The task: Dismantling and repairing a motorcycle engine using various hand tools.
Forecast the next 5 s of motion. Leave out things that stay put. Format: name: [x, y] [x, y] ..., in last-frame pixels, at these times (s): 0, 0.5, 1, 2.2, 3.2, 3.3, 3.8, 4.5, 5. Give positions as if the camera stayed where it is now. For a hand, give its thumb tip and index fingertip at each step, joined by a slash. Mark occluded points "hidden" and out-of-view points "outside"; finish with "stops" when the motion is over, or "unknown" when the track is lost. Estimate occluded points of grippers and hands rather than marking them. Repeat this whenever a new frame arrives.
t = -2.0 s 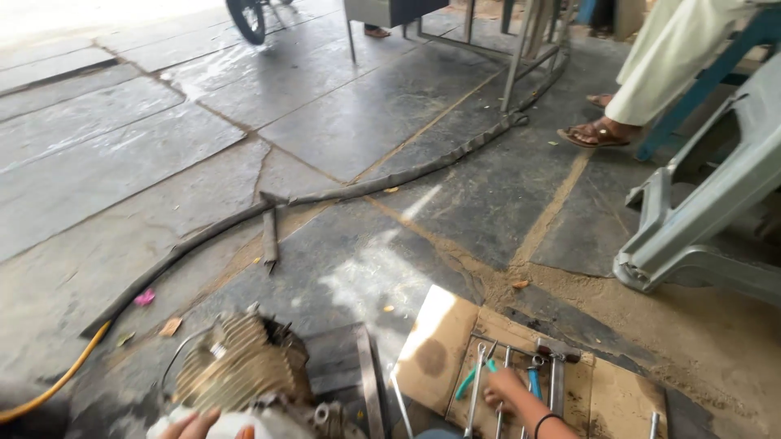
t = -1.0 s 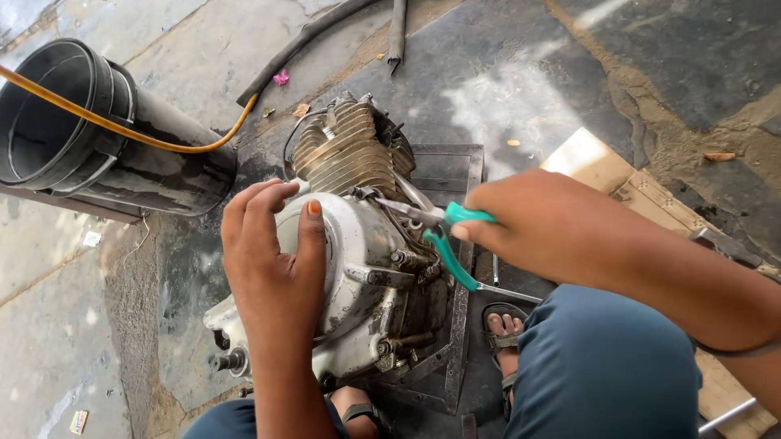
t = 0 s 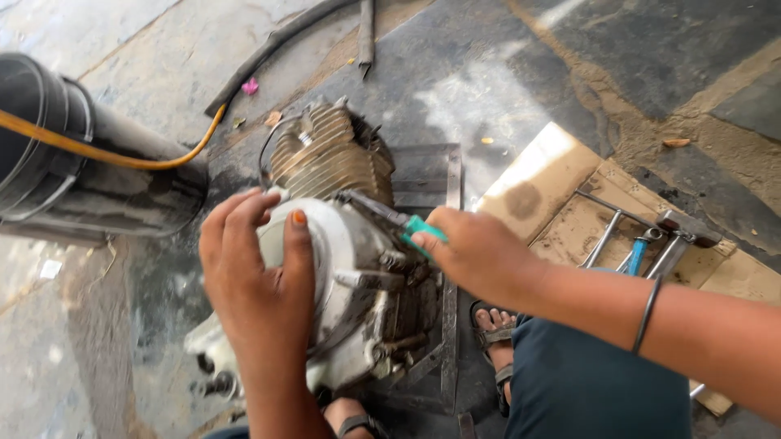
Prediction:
long-nose pliers with teal handles: [406, 226] [405, 228] [406, 229] [401, 225] [425, 211] [440, 193] [420, 174] [402, 206] [395, 209]
left hand: [295, 216]/[273, 197] [307, 215]/[286, 195] [304, 217]/[284, 198] [456, 264]/[453, 247] [505, 277]/[516, 267] [505, 278]/[507, 261] [374, 279]/[366, 282] [304, 161]/[296, 170] [308, 164]/[299, 173]
right hand: [418, 234]/[433, 232] [409, 256]/[437, 267] [430, 266]/[433, 266] [425, 257]/[427, 270] [467, 270]/[451, 245] [475, 261]/[455, 216] [449, 205]/[466, 191] [462, 241]/[430, 196] [439, 235]/[438, 229]

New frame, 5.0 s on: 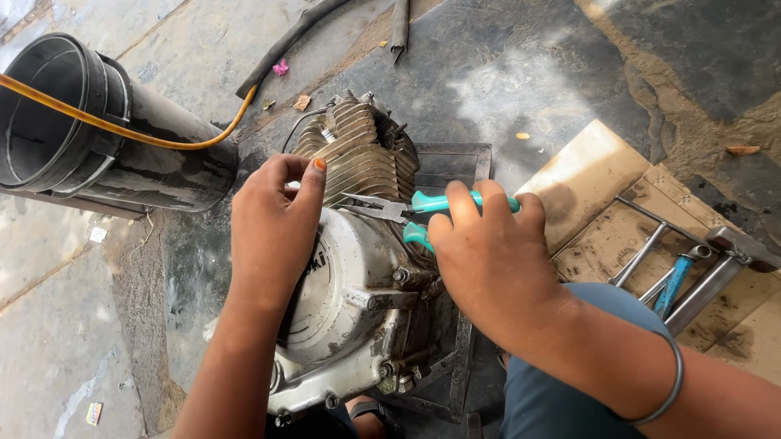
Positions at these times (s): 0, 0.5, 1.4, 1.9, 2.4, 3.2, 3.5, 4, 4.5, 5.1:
long-nose pliers with teal handles: [409, 213] [395, 164] [412, 206] [414, 207] [414, 216] [404, 207] [406, 206] [408, 207] [410, 206] [574, 229]
left hand: [317, 161]/[309, 169] [312, 164]/[302, 172] [313, 157]/[303, 168] [460, 323]/[454, 318] [422, 237]/[443, 202] [455, 220]/[425, 188] [451, 220]/[429, 189] [461, 222]/[428, 191] [467, 225]/[434, 190] [564, 291]/[552, 262]
right hand: [455, 245]/[453, 238] [455, 147]/[441, 141] [461, 238]/[450, 214] [445, 239]/[449, 195] [441, 227]/[449, 206] [444, 228]/[429, 174] [442, 222]/[430, 172] [456, 224]/[430, 171] [453, 230]/[434, 170] [584, 257]/[595, 223]

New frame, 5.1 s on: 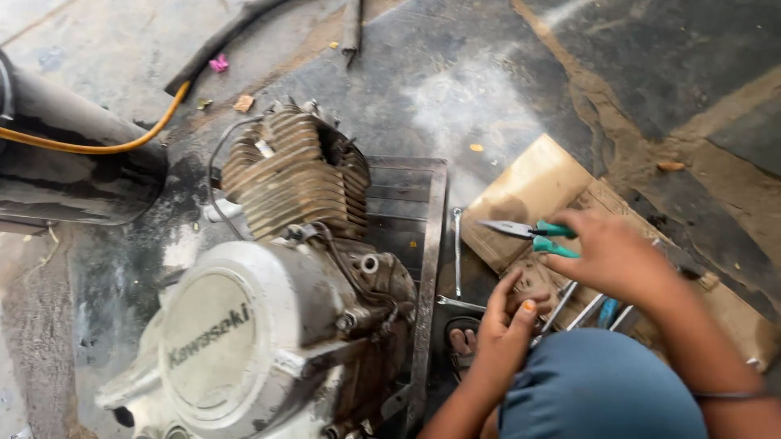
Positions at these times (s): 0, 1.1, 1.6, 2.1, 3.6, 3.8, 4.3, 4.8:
left hand: [525, 299]/[512, 268] [202, 286]/[185, 257] [224, 183]/[226, 168] [210, 178]/[218, 167] [204, 185]/[215, 176] [203, 187]/[213, 178] [207, 185]/[218, 177] [206, 185]/[219, 176]
right hand: [544, 263]/[553, 228] [288, 224]/[294, 210] [297, 222]/[290, 206] [297, 221]/[294, 210] [300, 237]/[290, 208] [300, 235]/[292, 212] [299, 237]/[298, 206] [328, 215]/[325, 201]

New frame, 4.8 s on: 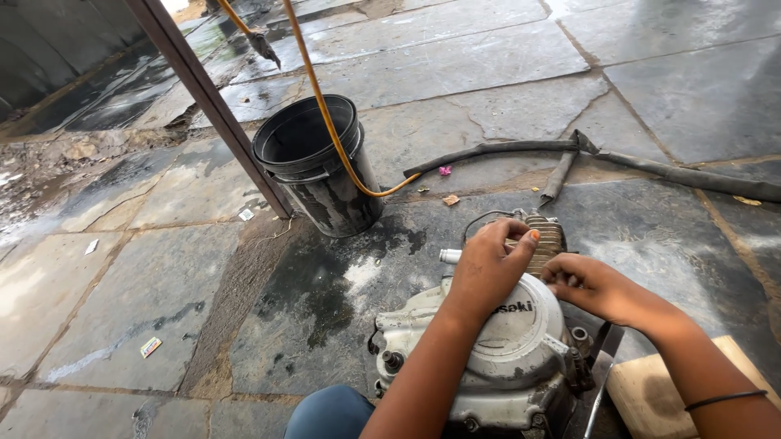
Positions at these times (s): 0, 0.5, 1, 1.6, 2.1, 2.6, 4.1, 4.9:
left hand: [535, 233]/[525, 232] [537, 237]/[529, 236] [533, 237]/[525, 232] [539, 249]/[533, 234] [544, 244]/[537, 232] [551, 247]/[540, 229] [519, 289]/[507, 277] outside
right hand: [548, 291]/[545, 281] [553, 289]/[541, 278] [554, 282]/[546, 272] [545, 283]/[548, 280] [547, 289]/[547, 281] [556, 286]/[543, 278] [564, 301]/[556, 289] [574, 271]/[565, 259]

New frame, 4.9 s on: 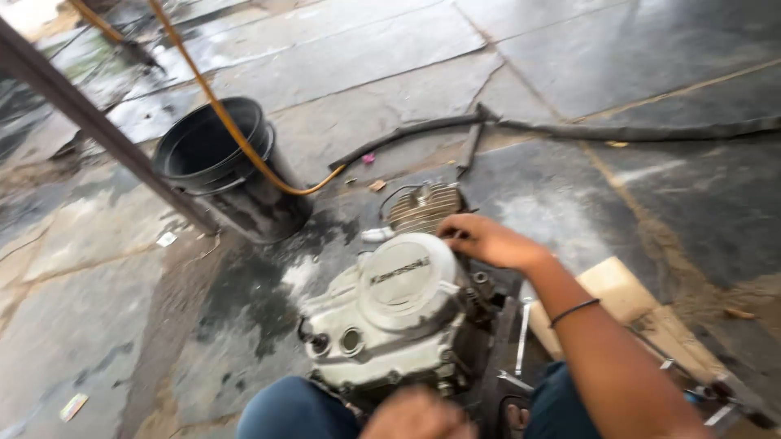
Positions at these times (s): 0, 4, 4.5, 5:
right hand: [445, 241]/[437, 232] [445, 258]/[440, 235] [437, 242]/[433, 231] [431, 254]/[421, 240]

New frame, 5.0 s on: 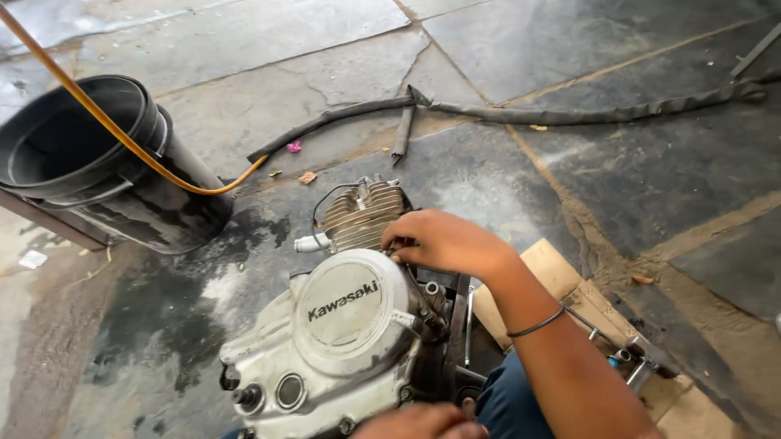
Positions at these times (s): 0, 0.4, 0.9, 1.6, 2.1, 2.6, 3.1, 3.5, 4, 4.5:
left hand: [474, 431]/[466, 425] [395, 228]/[378, 213] [393, 243]/[381, 227] [389, 237]/[378, 231] [388, 237]/[379, 231] [390, 235]/[381, 230] [390, 235]/[382, 229] [391, 232]/[385, 228] [391, 235]/[383, 229] [403, 244]/[398, 237]
right hand: [399, 259]/[387, 244] [402, 265]/[390, 257] [402, 264]/[388, 256] [405, 249]/[390, 240] [404, 264]/[395, 257] [402, 269]/[392, 255] [404, 268]/[393, 259] [404, 263]/[392, 257] [404, 264]/[402, 251] [421, 202]/[415, 191]

